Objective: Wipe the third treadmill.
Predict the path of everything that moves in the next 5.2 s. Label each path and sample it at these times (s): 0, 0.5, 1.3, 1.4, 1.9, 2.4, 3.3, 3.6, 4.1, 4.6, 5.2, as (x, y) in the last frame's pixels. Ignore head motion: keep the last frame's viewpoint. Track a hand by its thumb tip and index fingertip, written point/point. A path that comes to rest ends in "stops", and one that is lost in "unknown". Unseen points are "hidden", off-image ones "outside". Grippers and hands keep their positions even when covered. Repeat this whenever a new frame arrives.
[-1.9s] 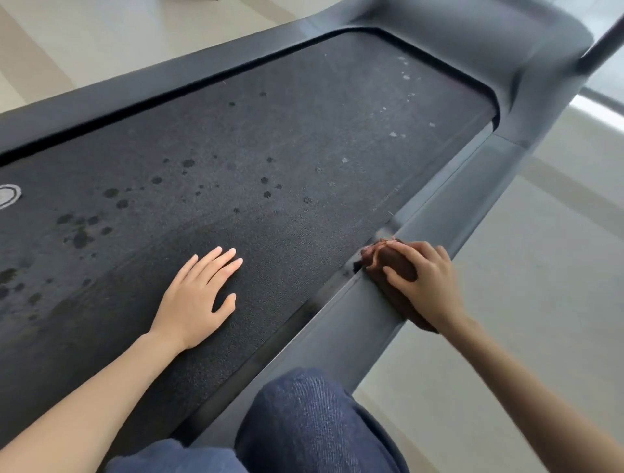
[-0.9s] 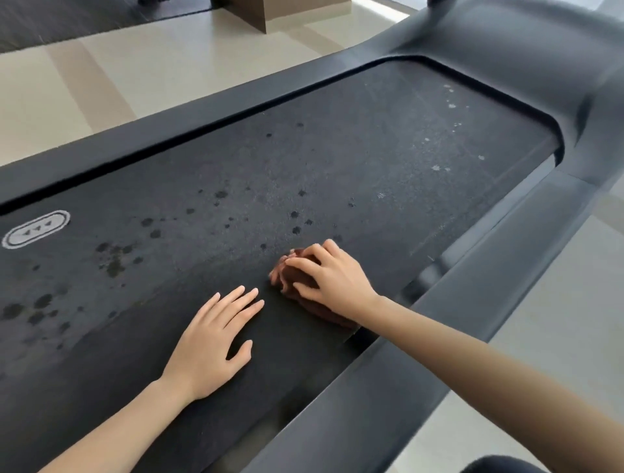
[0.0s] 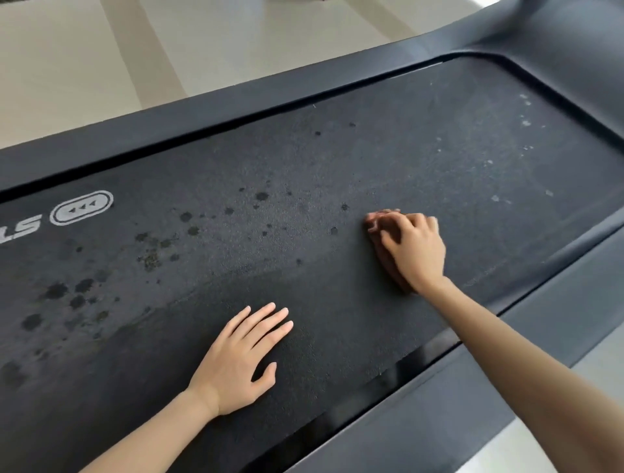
brown cleaning cloth: (390, 242) (335, 262) (430, 246) (464, 234) (455, 258) (455, 236) (483, 182) (428, 197) (499, 203) (551, 211) (525, 220)
left hand: (275, 362)/(290, 321) (272, 364)/(287, 322) (331, 313)/(337, 279) (360, 298)/(364, 263) (414, 267)/(407, 233) (410, 267)/(406, 242) (412, 267)/(408, 245) (410, 270)/(407, 247) (413, 265)/(408, 245) (466, 228)/(466, 203) (460, 232)/(465, 209)
right hand: (382, 231)/(389, 218) (330, 261)/(331, 245) (425, 242)/(427, 225) (461, 226)/(467, 211) (454, 261)/(456, 240) (450, 237)/(454, 220) (476, 167)/(484, 162) (422, 194)/(426, 186) (493, 191)/(502, 183) (548, 194)/(557, 188) (519, 215)/(518, 203)

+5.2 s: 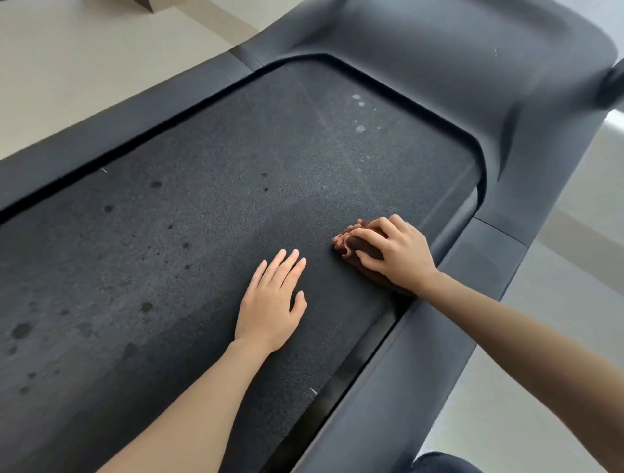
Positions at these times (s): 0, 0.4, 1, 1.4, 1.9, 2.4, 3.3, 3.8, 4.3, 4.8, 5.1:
brown cleaning cloth: (367, 253) (407, 202) (413, 201) (372, 206) (369, 169) (396, 145) (416, 146) (443, 145) (421, 176) (449, 152) (435, 167)
left hand: (299, 291)/(301, 258) (302, 291)/(308, 259) (316, 281)/(320, 253) (315, 279)/(322, 251) (316, 281)/(325, 252) (362, 223)/(352, 198) (363, 227)/(354, 205) stops
right hand: (358, 249)/(356, 234) (398, 191)/(400, 177) (398, 197)/(404, 167) (362, 207)/(361, 190) (358, 159)/(365, 151) (385, 133)/(390, 122) (405, 141)/(410, 132) (435, 139)/(440, 130) (414, 173)/(417, 164) (437, 142)/(443, 133) (426, 160)/(432, 149)

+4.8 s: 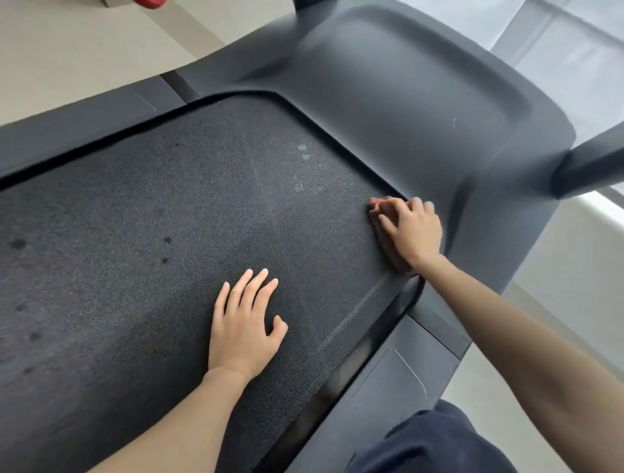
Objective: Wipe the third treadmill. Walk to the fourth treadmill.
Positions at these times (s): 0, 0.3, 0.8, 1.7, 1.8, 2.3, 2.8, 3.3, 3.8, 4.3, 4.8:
brown cleaning cloth: (392, 228) (374, 245) (310, 319) outside outside outside hidden hidden hidden hidden hidden
left hand: (275, 317)/(271, 285) (277, 319)/(273, 284) (194, 411)/(188, 367) outside outside unknown
right hand: (380, 216)/(389, 205) (365, 236)/(374, 224) (293, 314)/(298, 292) outside outside unknown

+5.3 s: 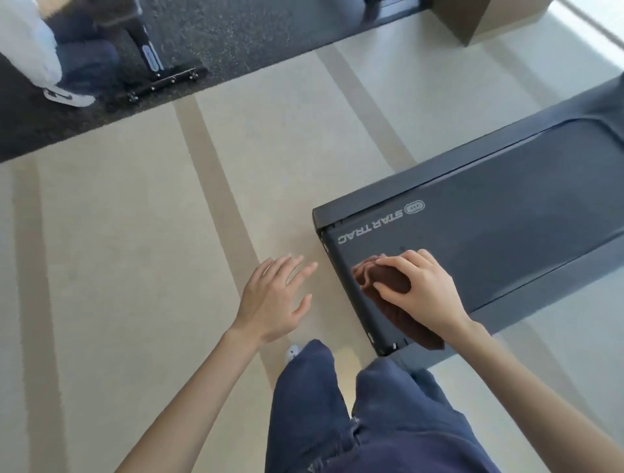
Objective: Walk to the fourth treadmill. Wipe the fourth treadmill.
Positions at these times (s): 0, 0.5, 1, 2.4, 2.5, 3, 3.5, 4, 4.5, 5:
brown cleaning cloth: (393, 294) (381, 255) (368, 196) (361, 124) (365, 121) (363, 101) (358, 176) (361, 237) (366, 256) (380, 273)
left hand: (306, 294)/(309, 267) (295, 235)/(309, 219) (310, 158)/(333, 150) (351, 81)/(367, 92) (361, 82)/(378, 93) (389, 75)/(400, 91) (379, 157)/(385, 170) (375, 221)/(378, 232) (379, 229)/(378, 239) (380, 230)/(379, 240)
right hand: (378, 284)/(378, 263) (371, 238)/(379, 225) (364, 181)/(375, 172) (370, 117)/(383, 120) (375, 114)/(387, 119) (375, 100)/(381, 107) (368, 176)/(371, 183) (368, 237)/(370, 245) (373, 255)/(372, 263) (388, 271)/(386, 281)

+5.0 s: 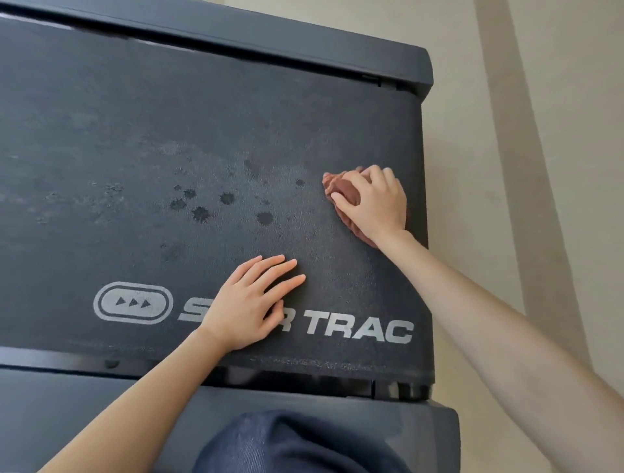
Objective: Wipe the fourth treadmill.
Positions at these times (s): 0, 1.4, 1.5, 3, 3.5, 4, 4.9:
brown cleaning cloth: (351, 201) (289, 204) (289, 241) (178, 326) (162, 179) (137, 153) (105, 232)
left hand: (279, 297)/(299, 275) (227, 301)/(249, 277) (221, 305)/(241, 284) (47, 290)/(42, 256) (53, 280)/(50, 253) (58, 279)/(52, 253) (12, 274)/(9, 246)
right hand: (335, 191)/(348, 180) (270, 198)/(282, 183) (271, 240)/(282, 223) (156, 339)/(163, 316) (132, 172)/(146, 158) (103, 145)/(118, 133) (75, 233)/(88, 213)

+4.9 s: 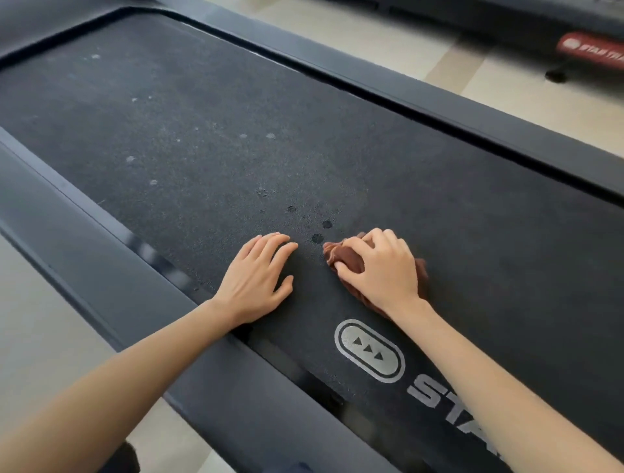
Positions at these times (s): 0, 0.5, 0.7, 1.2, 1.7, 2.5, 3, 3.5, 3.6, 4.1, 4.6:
brown cleaning cloth: (359, 269) (364, 213) (377, 185) (266, 262) (294, 231) (247, 254) (300, 189) (315, 167) (324, 151) (224, 197) (257, 161)
left hand: (290, 276)/(288, 249) (264, 264)/(262, 244) (262, 264)/(261, 244) (204, 228)/(220, 214) (200, 226)/(219, 211) (191, 218)/(212, 206) (186, 213)/(207, 202) (189, 212)/(207, 197) (190, 213)/(208, 198) (164, 207)/(186, 206) (108, 187)/(116, 172)
right hand: (340, 261)/(351, 248) (347, 201)/(357, 191) (364, 166)/(379, 162) (247, 260)/(262, 248) (279, 216)/(294, 206) (230, 252)/(241, 241) (286, 170)/(302, 166) (300, 153)/(313, 147) (309, 136)/(322, 132) (208, 197)/(221, 188) (241, 147)/(257, 141)

